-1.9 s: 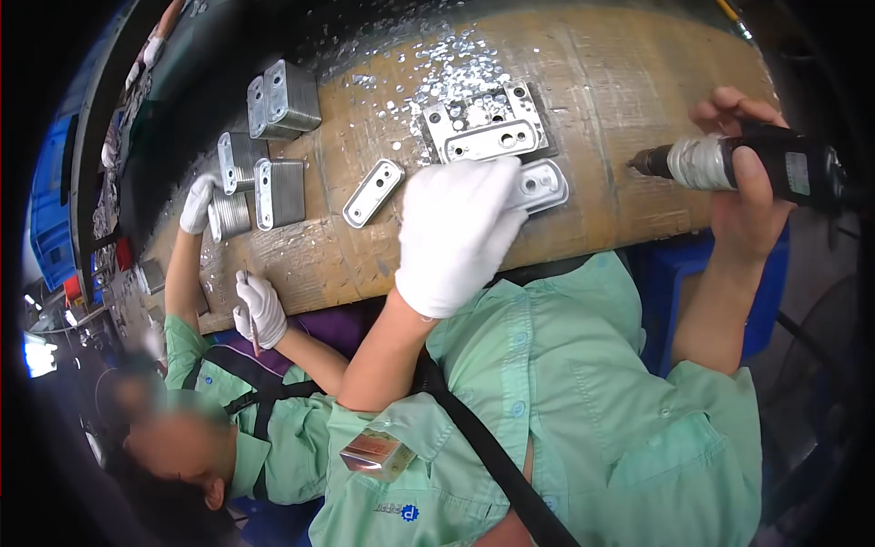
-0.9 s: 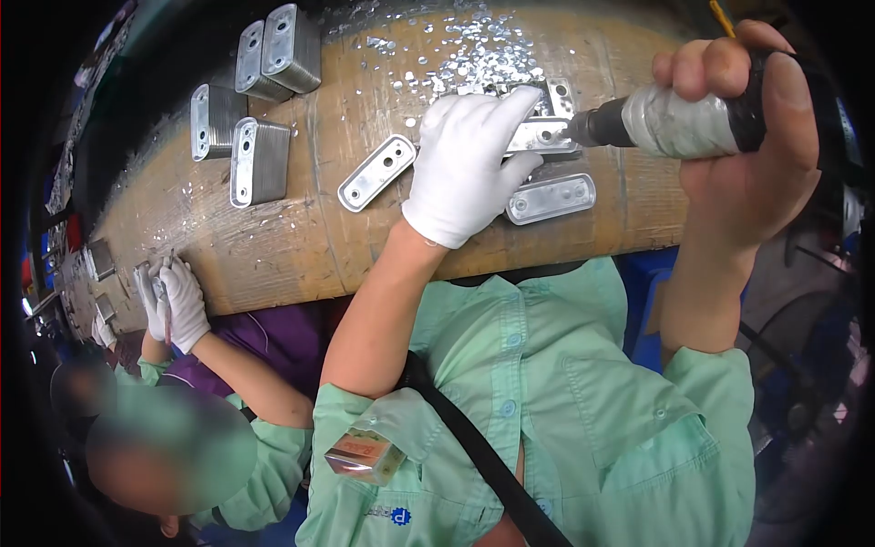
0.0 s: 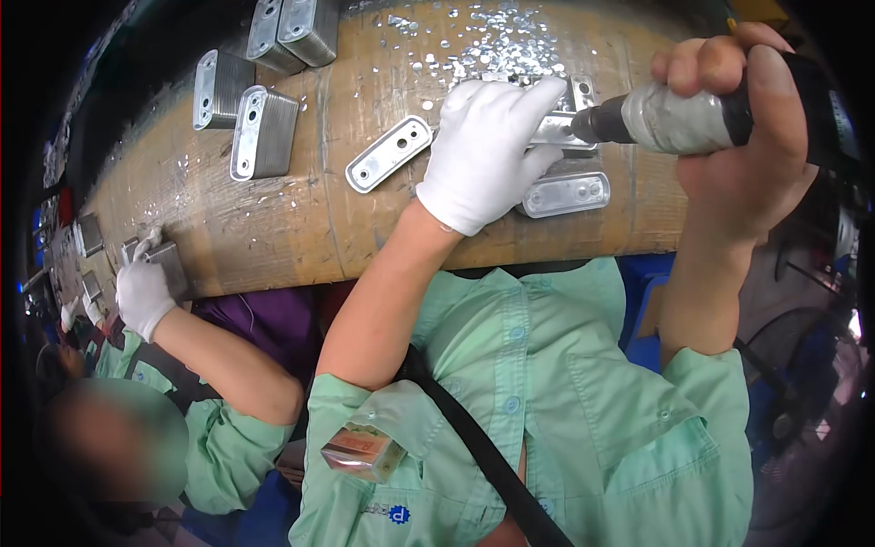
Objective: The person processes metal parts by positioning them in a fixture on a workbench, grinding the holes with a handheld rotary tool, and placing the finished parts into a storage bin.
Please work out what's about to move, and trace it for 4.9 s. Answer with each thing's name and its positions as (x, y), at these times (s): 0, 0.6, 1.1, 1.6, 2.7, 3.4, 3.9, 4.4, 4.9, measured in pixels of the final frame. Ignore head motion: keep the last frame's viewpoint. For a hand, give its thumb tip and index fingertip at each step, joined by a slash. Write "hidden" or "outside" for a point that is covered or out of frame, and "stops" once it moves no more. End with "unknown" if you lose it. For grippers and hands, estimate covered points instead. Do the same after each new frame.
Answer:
black electric drill with taped grip: (722, 116) (703, 98) (653, 86) (782, 192) (763, 224) (770, 177) (729, 123) (725, 116) (678, 103)
oblong silver metal plate: (547, 130) (549, 129) (550, 131) (548, 124) (380, 151) stops
oblong silver metal plate: (565, 194) (565, 194) (565, 194) (565, 194) (575, 193) (548, 127) stops
left hand: (545, 151)/(563, 86) (522, 152)/(527, 77) (525, 147)/(527, 72) (549, 145)/(557, 69) (564, 213)/(589, 170) (540, 146)/(561, 95) (539, 147)/(556, 90) stops

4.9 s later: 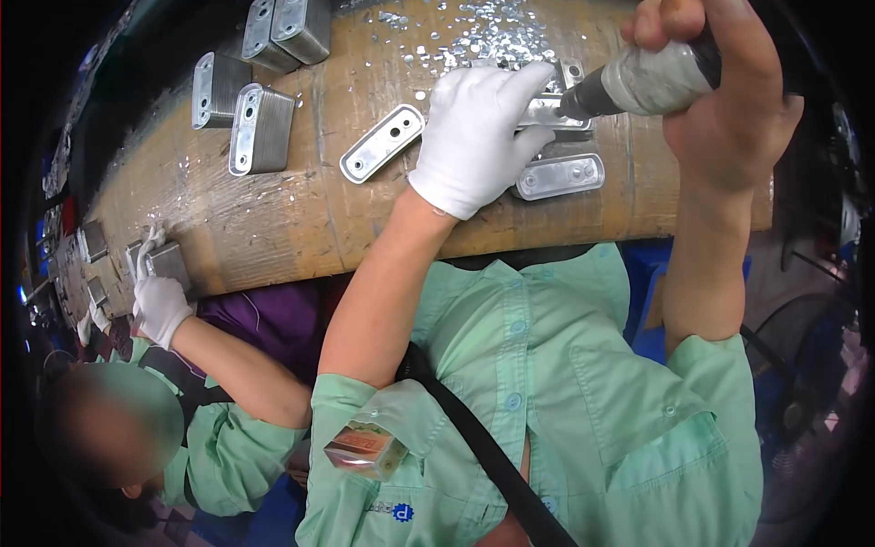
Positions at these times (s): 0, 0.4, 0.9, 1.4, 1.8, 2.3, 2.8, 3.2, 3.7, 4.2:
black electric drill with taped grip: (680, 74) (692, 76) (592, 57) (584, 63) (746, 141) (736, 166) (745, 181) (747, 183) (746, 186) (758, 179)
oblong silver metal plate: (543, 112) (541, 112) (530, 115) (530, 114) (534, 112) (520, 110) (373, 143) (378, 144) (367, 149) (367, 149)
oblong silver metal plate: (561, 176) (561, 176) (561, 176) (561, 176) (561, 176) (561, 176) (561, 176) (561, 176) (560, 175) (535, 114)
left hand: (541, 136)/(549, 76) (520, 134)/(525, 67) (502, 131)/(496, 65) (504, 132)/(500, 65) (530, 133)/(523, 82) (541, 132)/(542, 91) (395, 157)/(370, 123) (398, 162)/(366, 118) (558, 201)/(585, 172) (541, 135)/(553, 120)

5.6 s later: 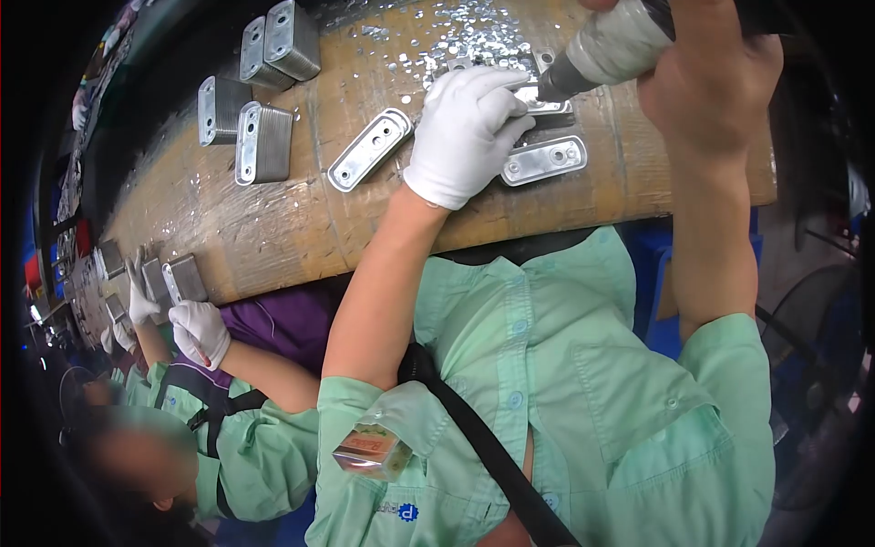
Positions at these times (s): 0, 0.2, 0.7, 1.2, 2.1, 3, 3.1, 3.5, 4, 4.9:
black electric drill with taped grip: (625, 38) (623, 39) (666, 47) (600, 39) (759, 156) (772, 159) (771, 161) (769, 146) (762, 82) (729, 67)
oblong silver metal plate: (522, 104) (527, 105) (535, 101) (540, 100) (515, 96) (386, 144) stops
oblong silver metal plate: (544, 160) (544, 160) (544, 160) (544, 160) (544, 160) (564, 161) (561, 161) (531, 102) (555, 101) (554, 100)
left hand: (523, 121)/(515, 112) (530, 121)/(522, 110) (522, 121)/(520, 62) (524, 129)/(493, 45) (515, 117)/(499, 33) (574, 186)/(600, 145) (570, 187)/(598, 142) (534, 124)/(550, 101) (551, 126)/(555, 107) (556, 126)/(556, 109)

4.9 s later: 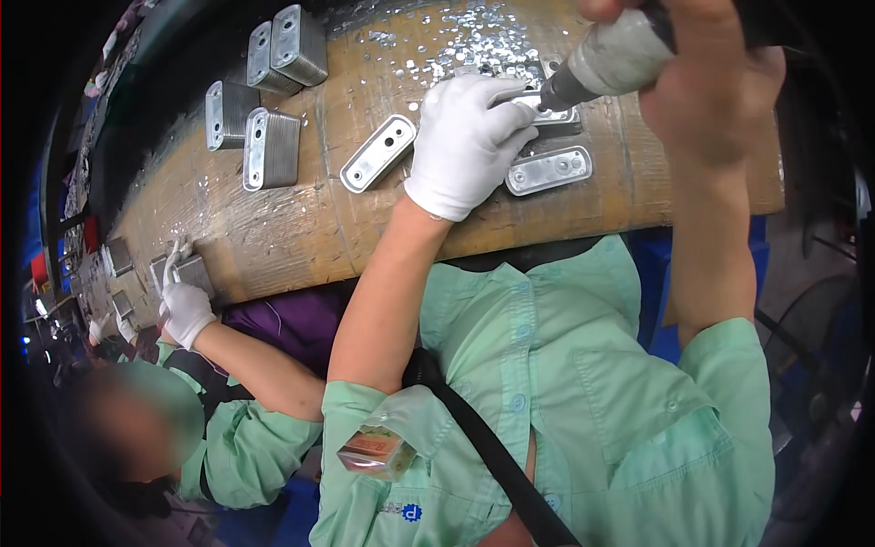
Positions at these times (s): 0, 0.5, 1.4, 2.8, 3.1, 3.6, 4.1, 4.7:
black electric drill with taped grip: (640, 48) (612, 34) (527, 33) (737, 141) (736, 137) (733, 69) (664, 31) (642, 23)
oblong silver metal plate: (529, 109) (523, 109) (520, 108) (370, 154) stops
oblong silver metal plate: (548, 170) (548, 170) (548, 170) (543, 165) (535, 142) (518, 107) stops
left hand: (527, 134)/(525, 117) (512, 128)/(513, 90) (498, 131)/(480, 57) (542, 187)/(564, 151) (535, 165)/(551, 120) (519, 127)/(531, 78) stops
right hand: outside outside outside (743, 104)/(743, 91) (747, 101)/(747, 86) unknown

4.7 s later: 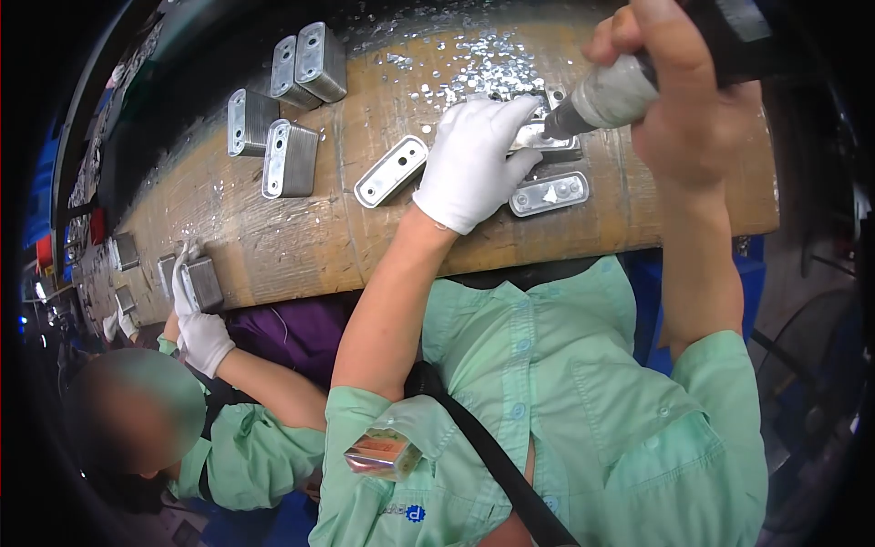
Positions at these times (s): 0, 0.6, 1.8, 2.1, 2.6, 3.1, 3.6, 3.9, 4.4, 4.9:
black electric drill with taped grip: (645, 74) (630, 64) (692, 109) (709, 161) (688, 146) (650, 198) (679, 118) (710, 201) (721, 188) (710, 165)
oblong silver metal plate: (532, 138) (531, 137) (494, 134) (424, 141) (381, 169) (370, 169) stops
oblong silver metal plate: (550, 193) (550, 193) (550, 193) (550, 193) (550, 193) (550, 193) (550, 193) (550, 193) (522, 179) (498, 128)
left hand: (529, 153)/(536, 107) (511, 157)/(509, 91) (491, 149)/(487, 90) (426, 159)/(393, 102) (382, 183)/(354, 174) (452, 381)/(448, 363) (447, 366)/(440, 348) (490, 271)/(498, 239) (519, 201)/(528, 157) (486, 152)/(499, 105)
right hand: outside outside (715, 66)/(702, 52) (726, 130)/(724, 120) (679, 108)/(693, 91) (689, 153)/(711, 144) (677, 99)/(682, 78) (718, 174)/(727, 154) (726, 172)/(732, 143) (720, 144)/(723, 118)

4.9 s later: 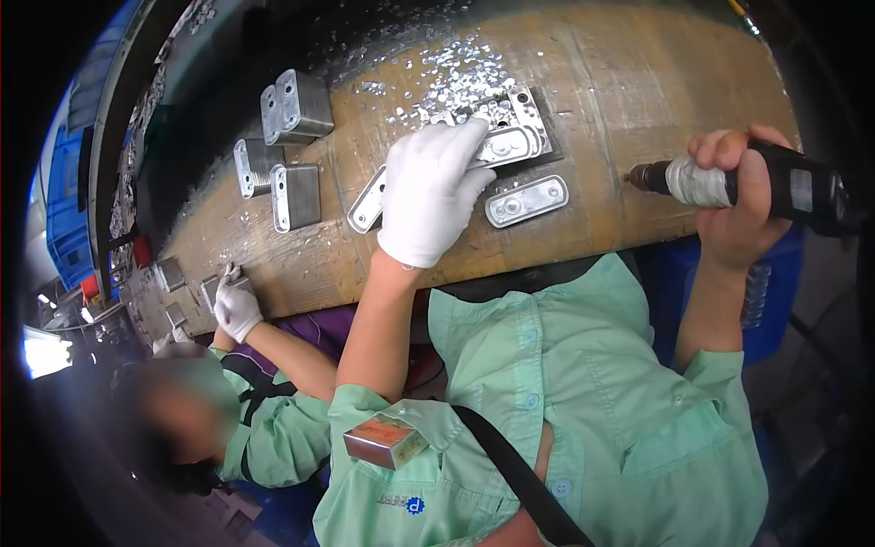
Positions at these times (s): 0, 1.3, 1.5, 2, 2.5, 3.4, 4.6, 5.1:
black electric drill with taped grip: (736, 183) (519, 95) (504, 104) (490, 98) (408, 123) (731, 148) (728, 159) (703, 125)
oblong silver metal plate: (494, 149) (498, 147) (497, 148) (492, 149) (485, 154) (455, 154) (371, 199) (371, 199)
oblong silver metal plate: (526, 201) (526, 201) (526, 201) (526, 201) (526, 201) (526, 201) (506, 181) (492, 148)
left hand: (484, 176)/(489, 125) (495, 170)/(484, 113) (495, 171)/(483, 112) (491, 173)/(476, 113) (472, 176)/(444, 113) (455, 176)/(416, 108) (501, 206)/(510, 175) (488, 170)/(485, 159)
right hand: (748, 158)/(751, 120) outside outside (445, 22)/outside (337, 71)/(379, 5) (740, 102)/(745, 86) (730, 120)/(734, 95) (702, 73)/(708, 49)

